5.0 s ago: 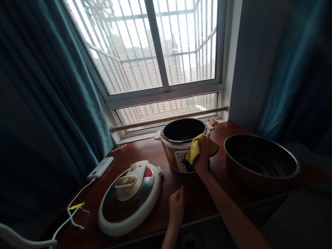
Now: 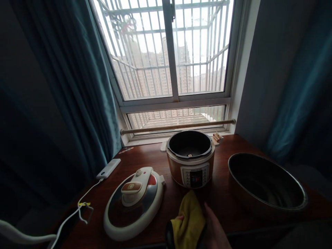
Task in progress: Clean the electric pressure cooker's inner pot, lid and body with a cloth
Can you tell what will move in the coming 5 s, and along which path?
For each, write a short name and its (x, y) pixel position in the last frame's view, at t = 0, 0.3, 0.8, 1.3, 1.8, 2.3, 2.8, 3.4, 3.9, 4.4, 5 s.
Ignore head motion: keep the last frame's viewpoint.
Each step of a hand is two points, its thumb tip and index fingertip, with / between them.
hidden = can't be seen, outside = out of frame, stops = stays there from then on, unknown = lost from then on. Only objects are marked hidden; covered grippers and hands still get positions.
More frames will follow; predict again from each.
yellow and grey cleaning cloth: (188, 221) (191, 225) (255, 203) (316, 183) (298, 178) (315, 138) (240, 117) (214, 124) (212, 128) (212, 133) (212, 137)
copper inner pot with black lining: (266, 187) (266, 187) (266, 187) (266, 187) (265, 186) (268, 158) (207, 128) (189, 133) (188, 134) (188, 138) (189, 142)
left hand: (182, 219)/(185, 208) (179, 219)/(185, 210) (182, 218)/(193, 213) (212, 184)/(219, 178) (227, 174)/(230, 171) (208, 146)/(216, 140) (155, 113)/(171, 113) (147, 120)/(159, 119) (150, 122)/(160, 122) (155, 129)/(164, 129) (156, 133)/(165, 134)

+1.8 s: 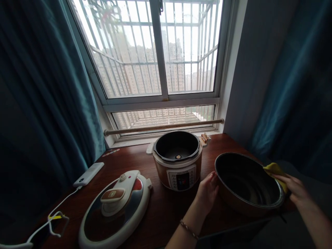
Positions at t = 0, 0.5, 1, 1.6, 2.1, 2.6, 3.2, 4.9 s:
yellow and grey cleaning cloth: (276, 176) (291, 140) (225, 119) (201, 126) (199, 130) (199, 134) (200, 139) (221, 194)
copper inner pot with black lining: (248, 185) (250, 159) (193, 130) (175, 135) (175, 136) (176, 139) (177, 143) (179, 145)
left hand: (212, 176)/(216, 173) (191, 151)/(200, 144) (134, 115)/(153, 115) (127, 122)/(142, 121) (131, 125)/(144, 124) (139, 132)/(149, 131) (140, 136)/(150, 137) outside/(154, 243)
right hand: (272, 177)/(274, 173) (283, 142)/(283, 136) (216, 112)/(215, 110) (198, 121)/(197, 118) (195, 125)/(196, 122) unknown

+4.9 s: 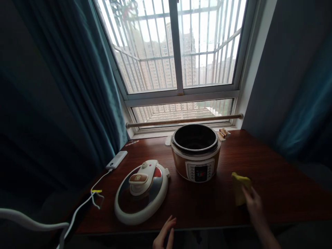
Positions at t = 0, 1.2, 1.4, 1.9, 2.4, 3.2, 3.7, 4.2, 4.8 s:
yellow and grey cleaning cloth: (241, 188) (216, 201) (252, 193) (232, 191) stops
white-rimmed pressure cooker lid: (142, 191) (143, 189) (144, 190) (143, 186) (186, 164) (207, 134) (204, 134) (202, 135) (200, 134)
left hand: (173, 230)/(176, 222) (150, 178)/(145, 176) (149, 178)/(145, 175) (141, 174)/(137, 172) (154, 157)/(150, 150) (204, 124)/(199, 121) (205, 124)/(200, 122) (206, 126)/(201, 122) (204, 123)/(199, 121)
right hand: (243, 187)/(241, 180) (224, 196)/(216, 198) (266, 199)/(256, 198) (227, 202)/(223, 191) (191, 151)/(189, 135) (225, 131)/(221, 127) (223, 132)/(219, 129) (222, 133)/(218, 130) (221, 130)/(217, 126)

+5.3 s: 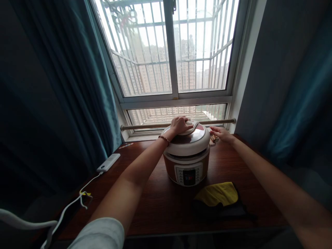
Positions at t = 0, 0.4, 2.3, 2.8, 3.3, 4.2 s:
left hand: (193, 125)/(188, 123) (192, 129)/(188, 126) (195, 128)/(186, 127) (194, 128)/(186, 128) (195, 128)/(186, 128) (161, 142)/(160, 145)
right hand: (210, 132)/(207, 128) (208, 135)/(205, 131) (216, 132)/(212, 129) (211, 131)/(207, 134) (208, 132)/(205, 133) (210, 205)/(205, 202)

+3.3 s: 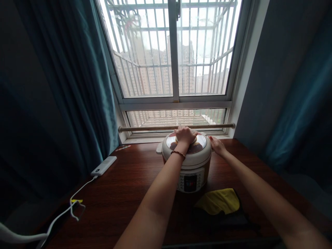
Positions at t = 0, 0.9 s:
left hand: (197, 132)/(188, 132) (162, 145)/(161, 148)
right hand: (210, 136)/(206, 137) (212, 213)/(207, 210)

